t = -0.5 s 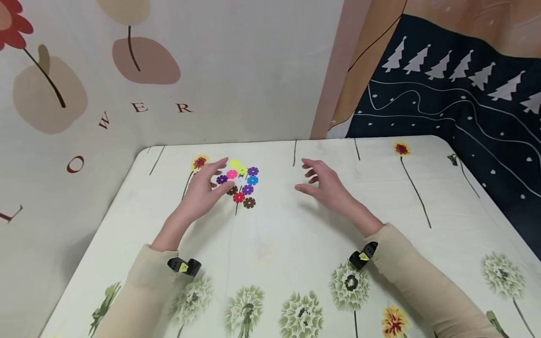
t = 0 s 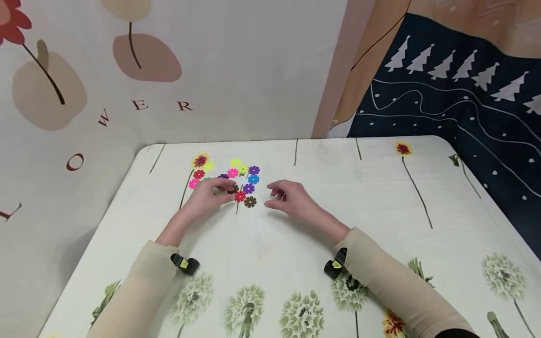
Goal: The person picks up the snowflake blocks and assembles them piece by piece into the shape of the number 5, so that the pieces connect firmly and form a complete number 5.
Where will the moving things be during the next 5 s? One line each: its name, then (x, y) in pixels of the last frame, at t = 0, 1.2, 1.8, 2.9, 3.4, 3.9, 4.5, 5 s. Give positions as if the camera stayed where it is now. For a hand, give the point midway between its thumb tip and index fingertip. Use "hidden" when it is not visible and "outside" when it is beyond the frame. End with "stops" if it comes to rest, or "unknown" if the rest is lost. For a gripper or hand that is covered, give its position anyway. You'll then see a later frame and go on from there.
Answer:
red snowflake block: (240, 196) (240, 196) (238, 199) (271, 190) (284, 188) (288, 184) stops
brown snowflake block: (250, 201) (250, 201) (254, 201) (292, 190) (297, 185) stops
left hand: (226, 190) (232, 197) (228, 197) (260, 190) (273, 188) (277, 185) stops
right hand: (259, 196) (243, 204) (249, 200) (287, 188) (293, 182) stops

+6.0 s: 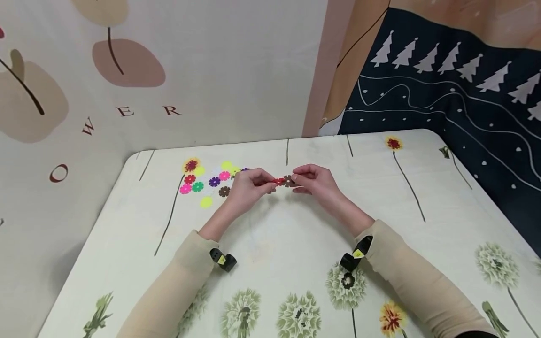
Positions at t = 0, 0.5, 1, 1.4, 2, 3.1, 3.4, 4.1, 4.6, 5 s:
purple snowflake block: hidden hidden hidden (241, 191) (242, 190) (267, 188) (270, 185) (272, 187) stops
left hand: (269, 185) (271, 184) (270, 187) (238, 181) (234, 189) (258, 184) (260, 183) (264, 185) stops
right hand: (285, 175) (281, 178) (277, 183) (280, 181) (282, 180) (279, 182) (278, 183) stops

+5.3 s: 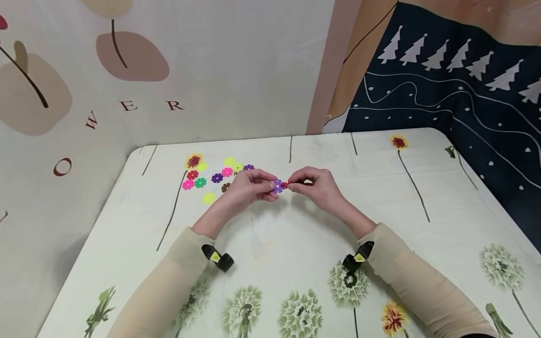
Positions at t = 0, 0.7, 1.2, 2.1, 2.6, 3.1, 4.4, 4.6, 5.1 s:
red snowflake block: (286, 185) (289, 183) (291, 185) (295, 182) stops
blue snowflake block: hidden hidden hidden (250, 177) (248, 179) (248, 188) (276, 185) stops
left hand: (269, 184) (270, 183) (268, 182) (241, 175) (242, 178) (241, 186) (267, 188) stops

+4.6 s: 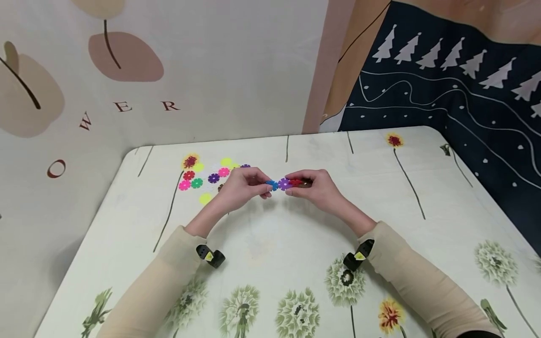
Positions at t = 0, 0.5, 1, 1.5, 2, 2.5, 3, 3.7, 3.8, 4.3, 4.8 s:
purple snowflake block: (285, 184) (282, 187) (283, 187) (283, 187) (283, 184) (283, 187) (287, 184) (287, 183) (286, 184) (288, 192) (292, 194)
left hand: (264, 187) (264, 190) (265, 191) (265, 191) (266, 188) (267, 191) (265, 186) (267, 188) (267, 188) (264, 190) (232, 186)

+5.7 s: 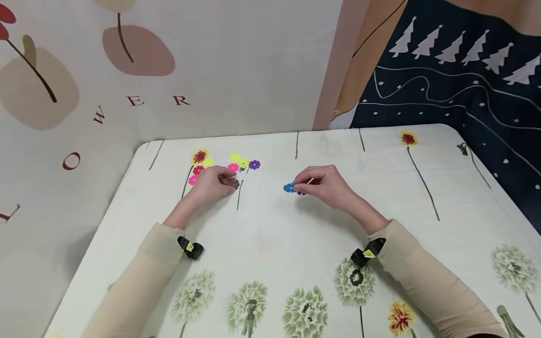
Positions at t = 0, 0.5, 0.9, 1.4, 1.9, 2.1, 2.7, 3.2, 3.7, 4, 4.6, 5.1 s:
red snowflake block: hidden hidden hidden hidden hidden hidden hidden hidden (309, 188) (310, 190) (310, 195) (304, 204)
brown snowflake block: hidden hidden hidden hidden hidden hidden hidden hidden hidden hidden (317, 200) (313, 211)
brown snowflake block: (233, 182) (241, 183) (255, 185) (275, 189) (276, 192) (277, 193) (278, 196) (278, 198) (278, 193) stops
left hand: (226, 183) (235, 184) (247, 181) (265, 186) (269, 188) (269, 189) (271, 191) (272, 193) (272, 188) stops

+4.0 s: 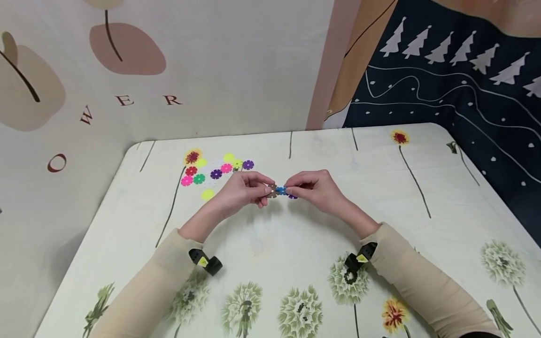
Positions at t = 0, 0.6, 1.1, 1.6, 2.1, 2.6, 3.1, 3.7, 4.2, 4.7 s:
red snowflake block: (303, 190) (304, 195) (298, 204) (290, 224) (294, 222) (301, 213) stops
brown snowflake block: hidden (311, 199) (307, 211) (294, 233) (297, 232) (302, 224) stops
purple snowflake block: (292, 196) (293, 194) (289, 200) (285, 214) (290, 213) (300, 203) stops
blue snowflake block: (281, 191) (282, 192) (280, 196) (281, 204) (286, 203) (299, 193) stops
brown snowflake block: (272, 191) (273, 193) (271, 191) (277, 195) (280, 194) (295, 183) stops
white snowflake block: (236, 176) (236, 176) (236, 176) (236, 176) (236, 176) (236, 176) (236, 176) (237, 177) (237, 179) (250, 184)
left hand: (265, 188) (264, 190) (262, 189) (266, 191) (262, 189) (223, 177) (223, 175) (228, 179) (228, 177) (241, 179)
right hand: (279, 191) (282, 180) (281, 187) (277, 192) (278, 191) (291, 181) stops

